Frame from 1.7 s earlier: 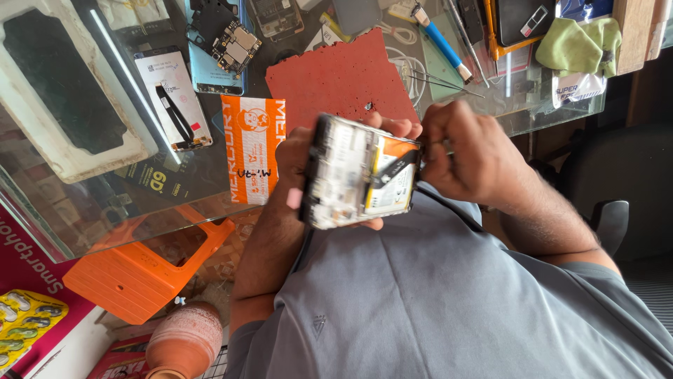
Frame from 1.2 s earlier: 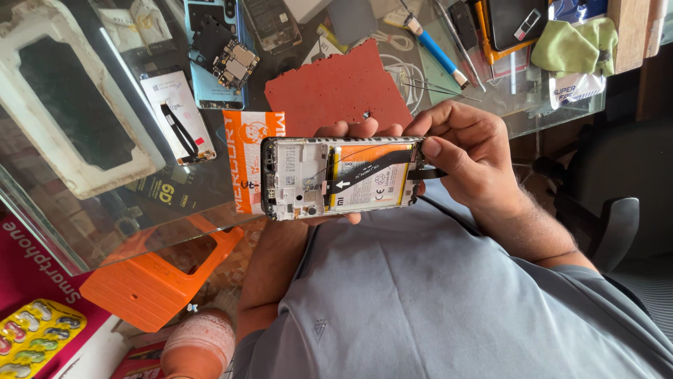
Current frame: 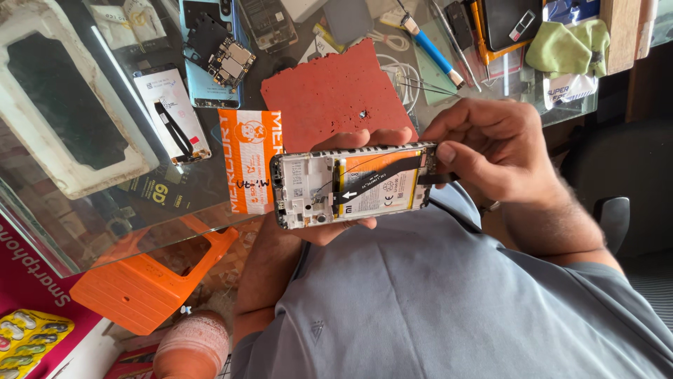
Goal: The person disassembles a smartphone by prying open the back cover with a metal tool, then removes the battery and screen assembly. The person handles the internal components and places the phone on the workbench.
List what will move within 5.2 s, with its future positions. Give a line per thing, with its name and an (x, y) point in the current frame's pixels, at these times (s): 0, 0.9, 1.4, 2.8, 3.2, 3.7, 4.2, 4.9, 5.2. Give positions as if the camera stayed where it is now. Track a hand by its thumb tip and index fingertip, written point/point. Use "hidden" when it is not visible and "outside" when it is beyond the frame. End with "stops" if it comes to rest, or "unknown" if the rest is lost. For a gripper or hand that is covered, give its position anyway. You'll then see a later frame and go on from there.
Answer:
opened smartphone with exposed battery: (354, 185) (375, 171) (378, 181) (395, 140) (398, 147) (400, 143) (402, 160) (413, 188) (414, 189)
left hand: (376, 227)/(363, 135) (384, 190)/(369, 110) (385, 165)/(413, 136) (401, 177)/(384, 94) (407, 179)/(383, 97) (406, 176)/(380, 98) (390, 193)/(407, 105) (392, 218)/(423, 146) (394, 218)/(428, 153)
right hand: (446, 147)/(430, 140) (450, 124)/(436, 124) (413, 145)/(397, 130) (411, 158)/(414, 149) (405, 164)/(419, 152) (407, 160)/(418, 149) (428, 175)/(443, 109) (415, 201)/(423, 159) (414, 203)/(421, 164)

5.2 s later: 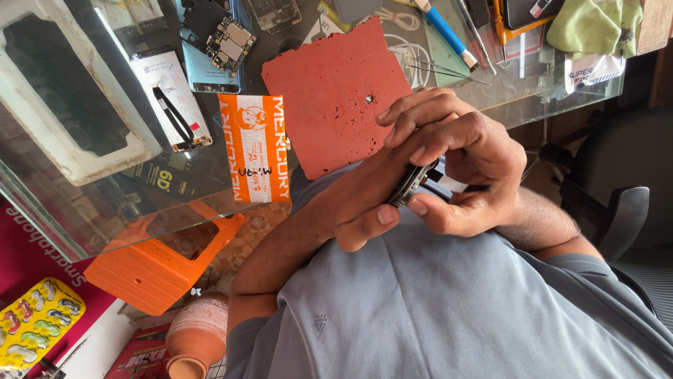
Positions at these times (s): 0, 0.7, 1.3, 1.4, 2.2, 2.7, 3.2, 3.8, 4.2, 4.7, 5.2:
opened smartphone with exposed battery: (412, 182) (409, 187) (410, 187) (411, 186) (413, 187) (413, 185) (409, 190) (416, 181) (417, 174) (375, 164) (377, 84)
left hand: (392, 212)/(429, 144) (394, 216)/(434, 139) (398, 212)/(435, 133) (398, 212)/(435, 135) (398, 214)/(434, 140) (397, 214)/(430, 147) (395, 217)/(433, 164) (396, 211)/(428, 163) (398, 204)/(423, 152) (355, 115)/(415, 128) (367, 134)/(364, 62)
right hand: (412, 197)/(420, 156) (419, 194)/(421, 164) (422, 194)/(424, 164) (420, 193)/(424, 164) (428, 193)/(427, 162) (418, 197)/(424, 161) (416, 200)/(420, 167) (420, 196)/(413, 171) (421, 183)/(417, 164) (400, 153)/(389, 133) (410, 125)/(420, 75)

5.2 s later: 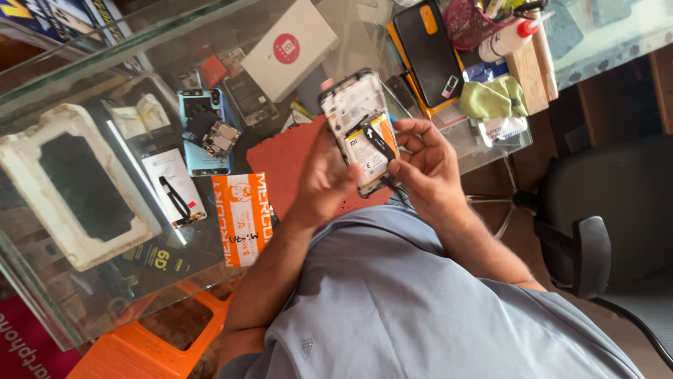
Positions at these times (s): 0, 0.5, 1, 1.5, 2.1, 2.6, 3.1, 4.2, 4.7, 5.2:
opened smartphone with exposed battery: (362, 132) (357, 107) (369, 109) (369, 110) (369, 106) (370, 98) (361, 102) (370, 122) (358, 125) (324, 125)
left hand: (355, 170)/(351, 116) (361, 126)/(366, 82) (342, 122)/(373, 77) (343, 120)/(370, 76) (381, 138)/(347, 72) (377, 131)/(342, 68) (378, 134)/(342, 74) (378, 141)/(359, 101) (372, 135)/(360, 109) (331, 127)/(321, 106)
right hand: (391, 164)/(397, 124) (396, 182)/(396, 151) (376, 179)/(368, 144) (379, 184)/(372, 135) (401, 167)/(395, 129) (405, 156)/(404, 120) (376, 159)/(384, 134) (384, 129)/(389, 116) (379, 132)/(371, 111) (400, 103)/(407, 81)

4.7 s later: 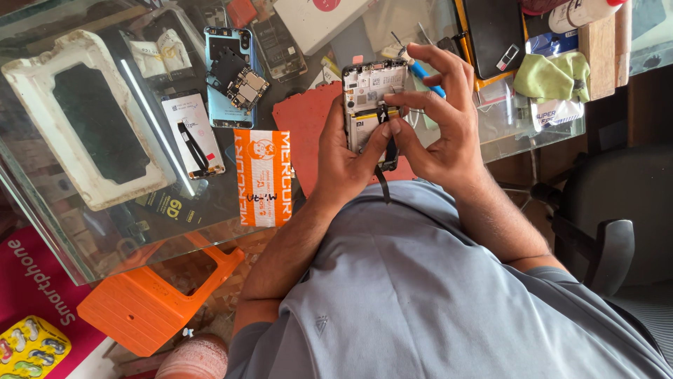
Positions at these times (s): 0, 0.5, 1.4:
opened smartphone with exposed battery: (373, 114) (335, 111) (335, 119)
small blue-handled brush: (426, 78) (426, 78) (433, 57)
left hand: (387, 125)/(375, 96) (342, 113)/(332, 90) (348, 123)/(311, 111)
right hand: (395, 122)/(389, 99) (420, 91)/(429, 68) (443, 84)/(439, 78)

